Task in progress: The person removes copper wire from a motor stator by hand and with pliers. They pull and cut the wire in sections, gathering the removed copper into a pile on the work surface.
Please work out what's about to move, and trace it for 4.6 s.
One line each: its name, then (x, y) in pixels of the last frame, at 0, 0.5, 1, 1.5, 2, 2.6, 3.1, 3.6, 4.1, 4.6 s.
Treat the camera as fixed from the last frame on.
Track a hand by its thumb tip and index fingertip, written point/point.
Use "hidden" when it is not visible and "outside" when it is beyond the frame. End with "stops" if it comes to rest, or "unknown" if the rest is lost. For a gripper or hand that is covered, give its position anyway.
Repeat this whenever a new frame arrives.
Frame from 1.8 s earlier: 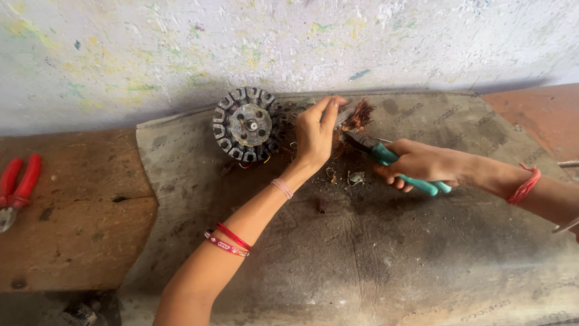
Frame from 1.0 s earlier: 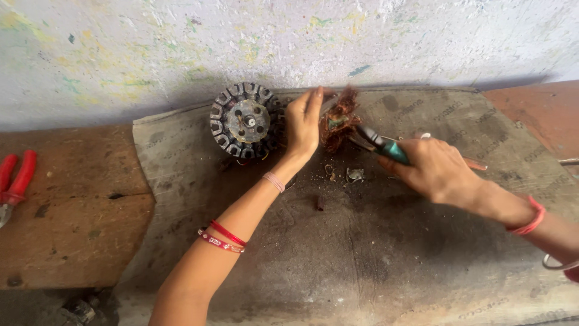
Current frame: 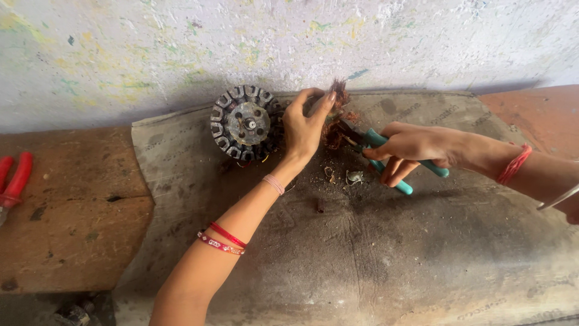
teal-handled cutting pliers: (378, 149) (379, 150) (382, 152) (377, 157) (374, 162) (374, 157) (382, 140) (390, 147) (369, 154) (368, 152)
small stator with frayed copper windings: (334, 119) (334, 119) (339, 122) (342, 125) (342, 123) (342, 124) (342, 129) (333, 112) (324, 113) (323, 116)
left hand: (331, 98)/(330, 100) (329, 97)/(328, 98) (338, 101)/(335, 99) (343, 104)/(339, 100) (343, 103)/(338, 99) (335, 101)/(338, 102) (338, 101)/(342, 110) (321, 87)/(319, 89) (318, 87)/(314, 89) (316, 88)/(313, 95)
right hand: (365, 147)/(375, 157) (366, 148)/(376, 157) (370, 151)/(381, 157) (368, 157)/(373, 162) (362, 187)/(369, 187) (366, 185)/(369, 178) (382, 144)/(391, 130) (389, 156)/(397, 163) (362, 156)/(372, 171) (361, 154)/(371, 171)

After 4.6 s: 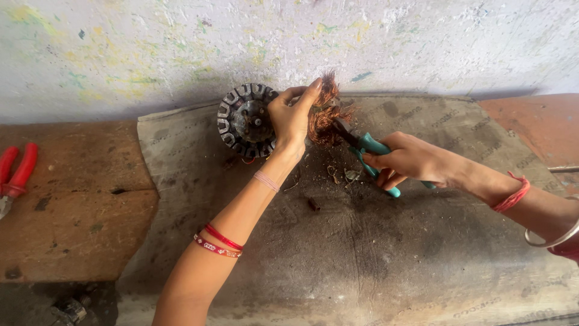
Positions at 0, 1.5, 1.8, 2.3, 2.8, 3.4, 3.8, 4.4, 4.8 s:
right hand: (363, 154)/(373, 172) (353, 161)/(361, 173) (350, 162)/(355, 173) (351, 162)/(355, 174) (354, 163)/(367, 179) (354, 160)/(364, 174) (360, 185)/(362, 182) (354, 184)/(363, 180) (356, 182)/(367, 178)

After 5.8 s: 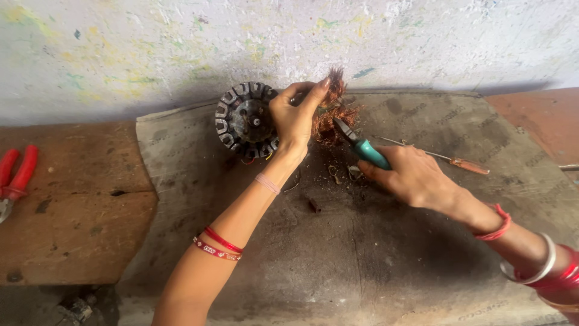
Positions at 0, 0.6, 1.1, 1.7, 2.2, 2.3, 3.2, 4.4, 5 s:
teal-handled cutting pliers: (369, 154) (372, 156) (371, 158) (374, 165) (403, 160) (406, 157) (431, 151) stops
small stator with frayed copper windings: (332, 114) (332, 112) (333, 113) (335, 111) (342, 135) (345, 136) (353, 118) (348, 125) (356, 121)
left hand: (325, 85)/(324, 88) (324, 85)/(322, 87) (325, 86)/(322, 90) (327, 82)/(324, 87) (342, 107)/(340, 114) (343, 106)/(342, 114) (343, 145)/(350, 115) (318, 116)/(327, 112) (348, 119)/(345, 120)
right hand: (365, 167)/(378, 174) (361, 166)/(379, 185) (364, 170)/(370, 179) (358, 193)/(372, 190) (392, 184)/(417, 162) (390, 174)/(407, 141) (359, 132)/(363, 119) (378, 110)/(382, 101) (375, 111)/(380, 104)

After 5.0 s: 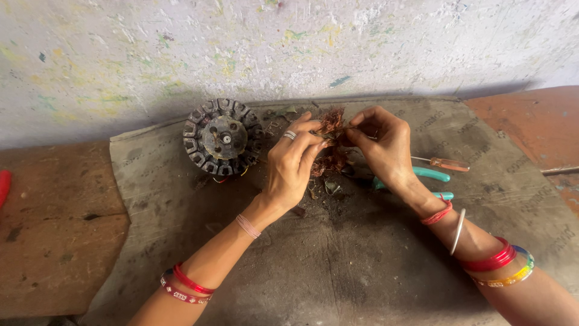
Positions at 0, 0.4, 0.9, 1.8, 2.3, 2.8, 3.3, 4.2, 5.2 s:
teal-handled cutting pliers: (403, 178) (403, 178) (403, 178) (403, 178) (403, 178) (403, 178) (403, 178) (403, 178) (391, 184)
left hand: (321, 142)/(318, 144) (312, 137)/(310, 140) (319, 143)/(312, 143) (319, 154)/(317, 147) (319, 149)/(311, 135) (319, 148)/(313, 126) (316, 136)/(312, 123) (320, 148)/(313, 129) (312, 131)/(305, 118)
right hand: (350, 131)/(355, 124) (348, 132)/(353, 122) (330, 152)/(335, 135) (345, 135)/(347, 123) (358, 138)/(355, 131) (338, 155)/(333, 145) (339, 157)/(335, 150) (347, 154)/(331, 142) (407, 203)/(392, 162)

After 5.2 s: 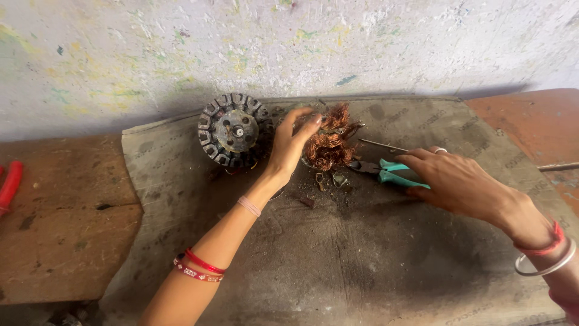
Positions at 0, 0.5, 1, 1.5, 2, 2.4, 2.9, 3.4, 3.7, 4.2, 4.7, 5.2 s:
teal-handled cutting pliers: (394, 172) (403, 172) (369, 168) (357, 164) (356, 168) (355, 173) (387, 176) (400, 174) stops
small stator with frayed copper windings: (329, 142) (324, 145) (315, 130) (316, 132) (315, 130) (318, 133) (319, 136) (311, 138) (312, 134) (320, 130) stops
left hand: (319, 122)/(311, 112) (320, 125)/(315, 123) (303, 110)/(298, 104) (306, 114)/(299, 106) (306, 112)/(299, 106) (308, 114)/(302, 107) (307, 118)/(305, 116) (304, 115)/(308, 111) (305, 115)/(310, 111) (314, 120)/(309, 109) (320, 131)/(311, 104) (305, 126)/(306, 103)
right hand: (408, 192)/(394, 153) (408, 176)/(426, 169) (365, 178)/(375, 191) (350, 172)/(367, 188) (349, 184)/(359, 195) (343, 201)/(361, 199) (381, 191)/(405, 171) (323, 147)/(323, 112) (323, 142)/(328, 112) (348, 124)/(342, 109) (344, 125)/(341, 113) (345, 123)/(338, 113)

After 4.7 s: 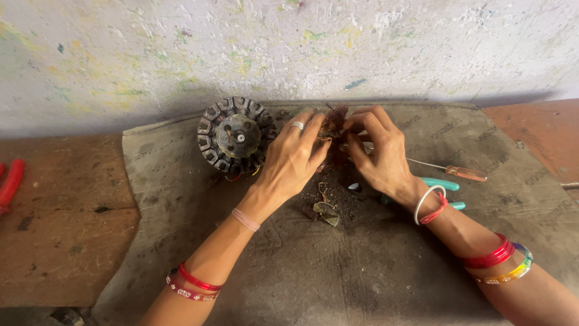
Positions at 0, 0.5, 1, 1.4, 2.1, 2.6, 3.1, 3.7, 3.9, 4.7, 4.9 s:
small stator with frayed copper windings: (333, 139) (331, 140) (331, 135) (326, 138) (324, 141) (323, 144) (324, 144) (328, 151) (327, 150) (332, 154) (332, 154)
left hand: (327, 143)/(318, 114) (310, 137)/(312, 113) (317, 136)/(313, 110) (308, 130)/(309, 114) (326, 135)/(310, 112) (331, 149)/(325, 118) (331, 151)/(328, 121) (332, 154)/(330, 123) stops
right hand: (353, 138)/(350, 125) (354, 136)/(347, 125) (330, 135)/(351, 107) (346, 134)/(348, 99) (364, 126)/(363, 107) (343, 141)/(341, 118) (339, 140)/(337, 117) (346, 134)/(347, 125) (339, 143)/(347, 131) (349, 136)/(347, 121) (344, 147)/(353, 122)

